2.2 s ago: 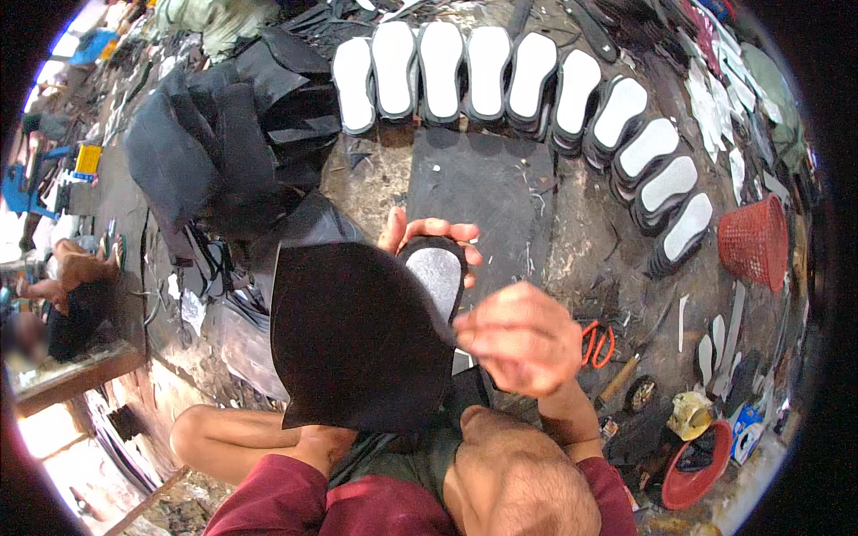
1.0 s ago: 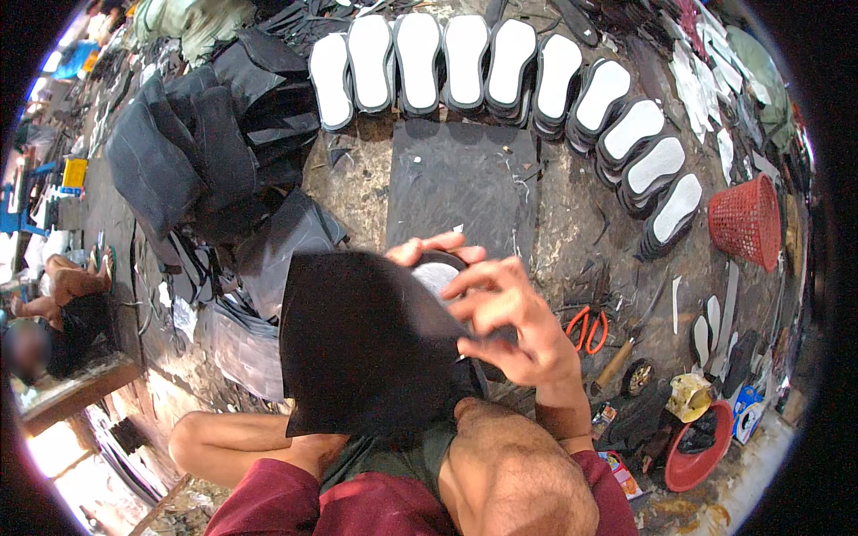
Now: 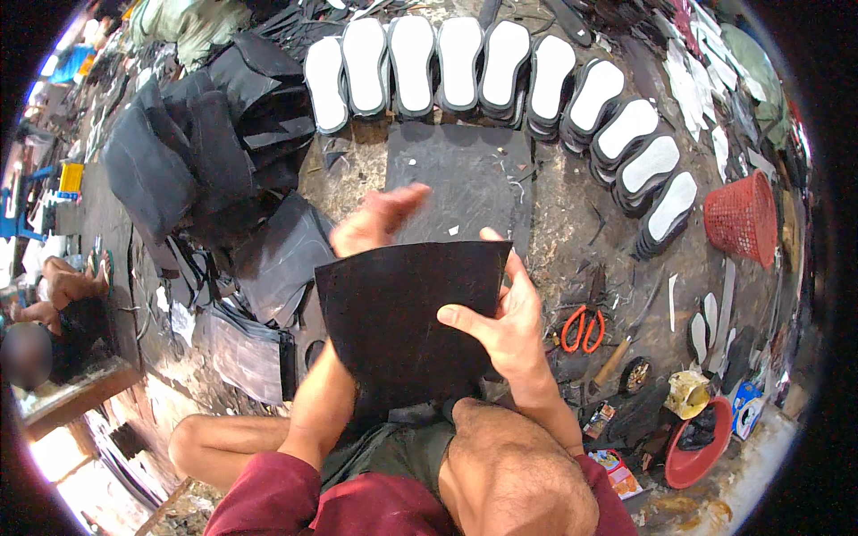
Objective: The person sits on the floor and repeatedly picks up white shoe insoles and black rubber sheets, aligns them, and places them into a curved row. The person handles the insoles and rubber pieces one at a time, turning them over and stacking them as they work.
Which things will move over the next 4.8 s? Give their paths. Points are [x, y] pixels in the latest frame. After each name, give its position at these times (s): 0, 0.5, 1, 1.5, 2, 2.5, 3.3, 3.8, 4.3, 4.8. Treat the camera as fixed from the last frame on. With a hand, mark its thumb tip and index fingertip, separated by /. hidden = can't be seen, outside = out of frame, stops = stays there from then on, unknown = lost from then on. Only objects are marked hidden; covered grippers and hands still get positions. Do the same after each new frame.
black rubber sheet with insoles attached: [409, 319] [448, 310] [264, 157] [172, 155] stops
black rubber sheet: [282, 255] [282, 255] [282, 255] [282, 255] [274, 244] [290, 227] [402, 215] [467, 254] stops
black rubber sheet: hidden hidden hidden hidden [255, 245] [275, 233] [279, 263] [299, 268] stops
white insole with black backing: [595, 96] [595, 96] [595, 96] [595, 96] [595, 96] [595, 96] [595, 96] [595, 96] [595, 96] [610, 65]
left hand: [372, 206]/[397, 192] [417, 271]/[423, 235] [187, 199]/[201, 190] [250, 296]/[232, 293] [274, 279]/[279, 266] [306, 273]/[289, 249] [222, 292]/[230, 291] [290, 269]/[262, 261] [542, 186]/[555, 159] [578, 167]/[580, 129]
right hand: [448, 300]/[479, 238] [474, 253]/[463, 237] [591, 181]/[589, 165] [395, 264]/[394, 246] [279, 277]/[280, 251] [323, 287]/[315, 263] [473, 212]/[470, 209] [564, 215]/[590, 187] [579, 132]/[571, 86] [593, 116]/[590, 82]

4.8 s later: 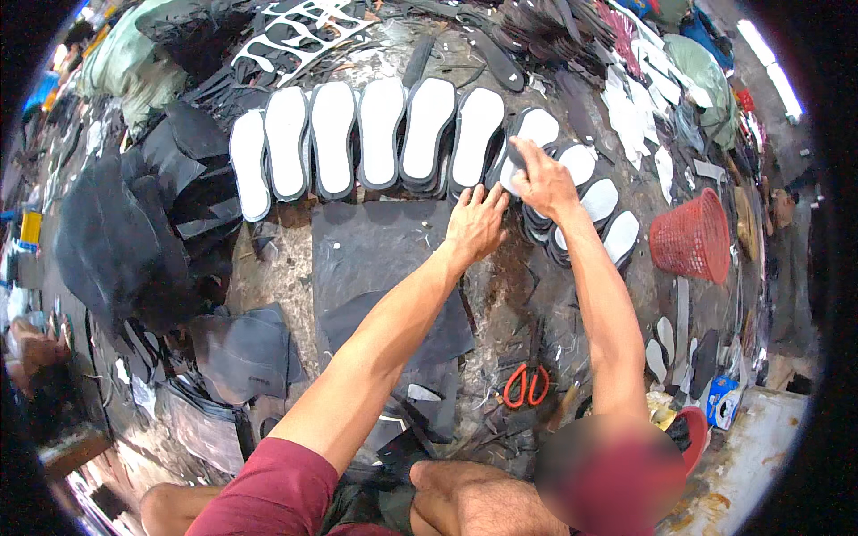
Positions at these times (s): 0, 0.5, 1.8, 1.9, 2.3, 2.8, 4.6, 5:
black rubber sheet: [402, 332] [402, 332] [402, 332] [402, 332] [402, 332] [399, 322] [383, 309] [383, 309]
white insole with black backing: [528, 145] [563, 112] [398, 384] [441, 355] [523, 354] [495, 394] stops
white insole with black backing: hidden [520, 156] [364, 357] [348, 353] [379, 382] [569, 305] [391, 341] [392, 338]
left hand: [507, 229]/[508, 190] [500, 221]/[502, 193] [340, 402]/[361, 335] [311, 402]/[335, 353] [349, 415]/[369, 394] [387, 368]/[396, 333] [333, 358]/[325, 346] [334, 354]/[325, 342]
right hand: [521, 175]/[518, 140] [591, 110]/[595, 99] [449, 350]/[462, 328] [516, 296]/[523, 280] [520, 393]/[530, 368] [600, 343]/[622, 326] [450, 336]/[457, 318] [449, 335]/[457, 319]

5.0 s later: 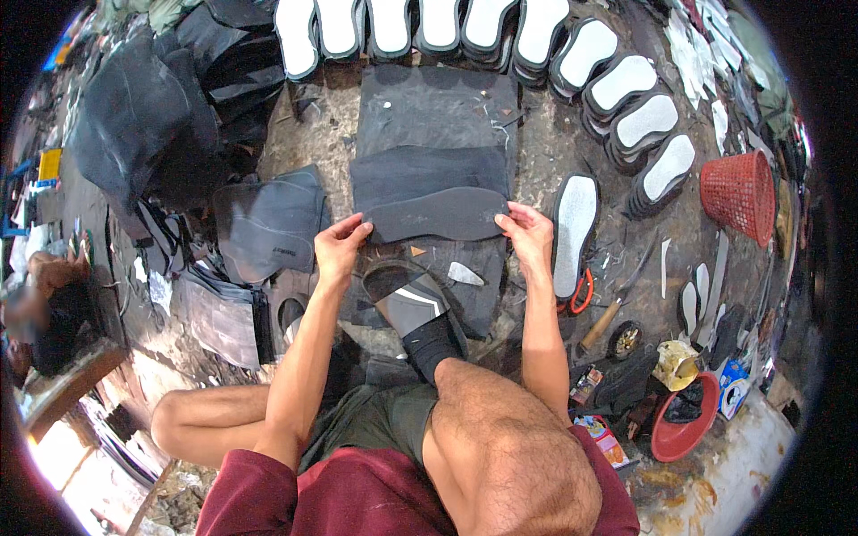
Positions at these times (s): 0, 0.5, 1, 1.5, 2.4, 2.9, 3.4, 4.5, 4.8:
black rubber sheet: [429, 181] [429, 194] [326, 250] [323, 303] [406, 259] [395, 193] [387, 197] stops
white insole with black backing: [574, 236] [574, 236] [574, 236] [574, 236] [574, 236] [574, 236] [574, 236] [481, 222] [470, 219]
white insole with black backing: [434, 216] [433, 225] [422, 221] [387, 209] hidden hidden [389, 172] stops
left hand: [370, 226]/[361, 214] [367, 237]/[364, 224] [319, 186]/[362, 158] [316, 182]/[380, 143] [377, 229]/[365, 150] [332, 177]/[332, 172] [412, 248]/[411, 226] [456, 217]/[461, 197] [456, 214]/[468, 200]
right hand: [496, 218]/[505, 204] [491, 227]/[510, 217] [422, 280]/[426, 197] [423, 259]/[443, 243] [409, 219]/[417, 181] [373, 274]/[415, 163] [524, 186]/[554, 157] [517, 199]/[527, 167] [512, 237]/[541, 162]

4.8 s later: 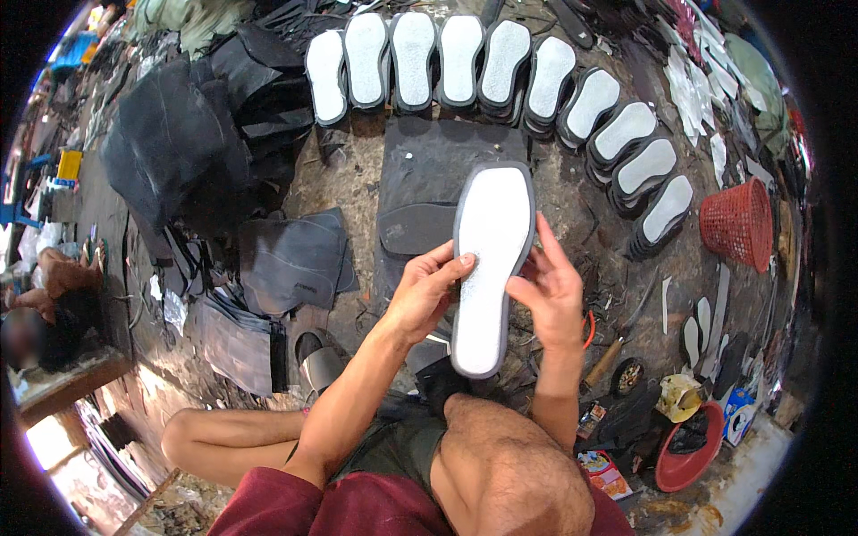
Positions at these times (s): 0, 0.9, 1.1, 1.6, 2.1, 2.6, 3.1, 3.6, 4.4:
black rubber sheet: [418, 255] [418, 255] [418, 255] [418, 255] [468, 245] [349, 288] [355, 319] [362, 310] [433, 312]
white insole with black backing: [491, 268] [458, 265] [458, 266] [461, 269] [464, 259] [461, 262] [450, 271] hidden hidden
white insole with black backing: [418, 229] [418, 229] [418, 229] [418, 229] [463, 226] hidden hidden hidden hidden
left hand: [475, 262]/[485, 249] [409, 279]/[394, 272] [409, 277]/[395, 271] [408, 275]/[393, 274] [398, 266]/[394, 263] [356, 227]/[396, 210] [393, 242]/[455, 226] [410, 240]/[453, 214] [393, 241]/[395, 238]
right hand: [524, 284]/[551, 216] [517, 256]/[525, 236] [516, 257]/[525, 239] [514, 261]/[522, 246] [526, 252]/[532, 235] [453, 267]/[469, 207] [444, 321]/[465, 309] [453, 276]/[497, 242] [456, 257]/[445, 248]

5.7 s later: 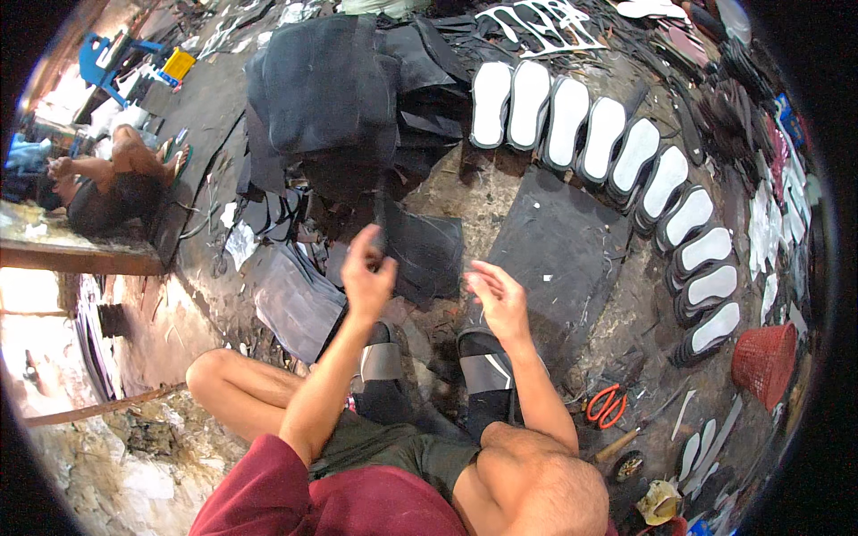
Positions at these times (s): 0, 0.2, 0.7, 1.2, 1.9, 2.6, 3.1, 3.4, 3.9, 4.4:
black rubber sheet: [385, 228] [454, 239] [545, 278] [552, 284] [552, 284] [552, 284] [552, 284] [552, 284] [552, 284] [549, 268]
black rubber sheet: [426, 257] [435, 238] [373, 234] [391, 242] stops
white insole with black backing: [665, 182] [665, 182] [665, 182] [665, 182] [746, 201] [637, 271] [662, 296] [686, 297] [636, 336] [636, 336]
white insole with black backing: hidden hidden hidden hidden [693, 247] [597, 277] [529, 312] [485, 308] [540, 409] [665, 304]
left hand: [385, 264]/[374, 231] [435, 305]/[443, 261] [314, 245]/[306, 230] [516, 260]/[525, 239] [643, 293]/[666, 268] [583, 310]/[577, 269] [491, 346]/[522, 292] [430, 326]/[469, 296] [497, 380]/[519, 387] [536, 269]/[536, 263]
right hand: [468, 280]/[471, 264] [449, 276]/[452, 260] [580, 310]/[581, 301] [667, 263]/[686, 232] [724, 229]/[731, 217] [577, 344]/[599, 311] [661, 295]/[659, 281] [725, 332]/[719, 318] [596, 419]/[614, 397] [694, 350]/[710, 342]

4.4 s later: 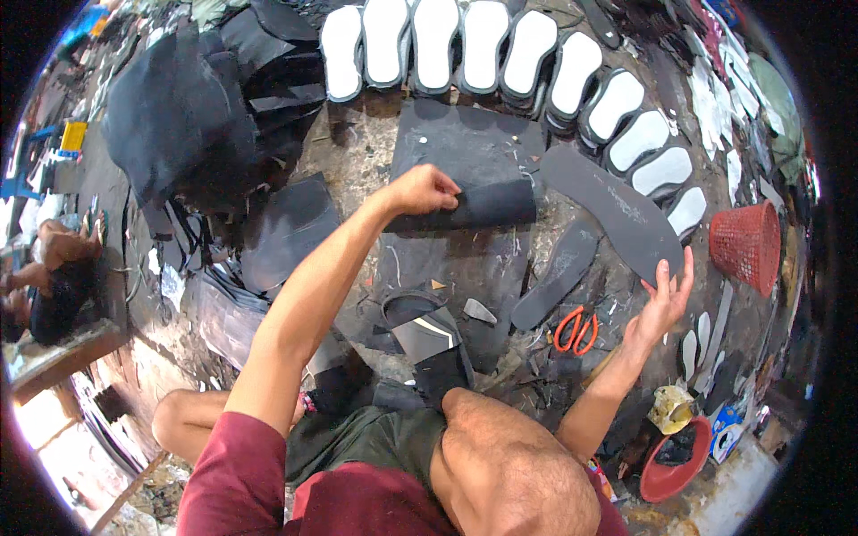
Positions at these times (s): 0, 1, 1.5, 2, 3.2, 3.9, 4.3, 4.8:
black rubber sheet: [466, 205] [461, 213] [461, 213] [454, 256] [440, 236] stops
white insole with black backing: [556, 275] [556, 275] [556, 275] [556, 275] [556, 275] [549, 275] [509, 293] [440, 255]
white insole with black backing: [617, 214] [455, 250] [465, 250] [451, 250] [442, 206] stops
left hand: [455, 209]/[456, 202] [395, 249]/[384, 238] [422, 258]/[418, 237] [429, 265]/[442, 255] [465, 275]/[462, 244] [453, 306]/[476, 300] [427, 312]/[438, 291] [383, 248]/[373, 229]
right hand: [665, 262]/[683, 248] [511, 260]/[522, 239] [513, 258]/[524, 238] [551, 268]/[574, 225] [559, 227]/[607, 219] [617, 302]/[652, 240] [585, 308]/[609, 243] [502, 257]/[513, 239]

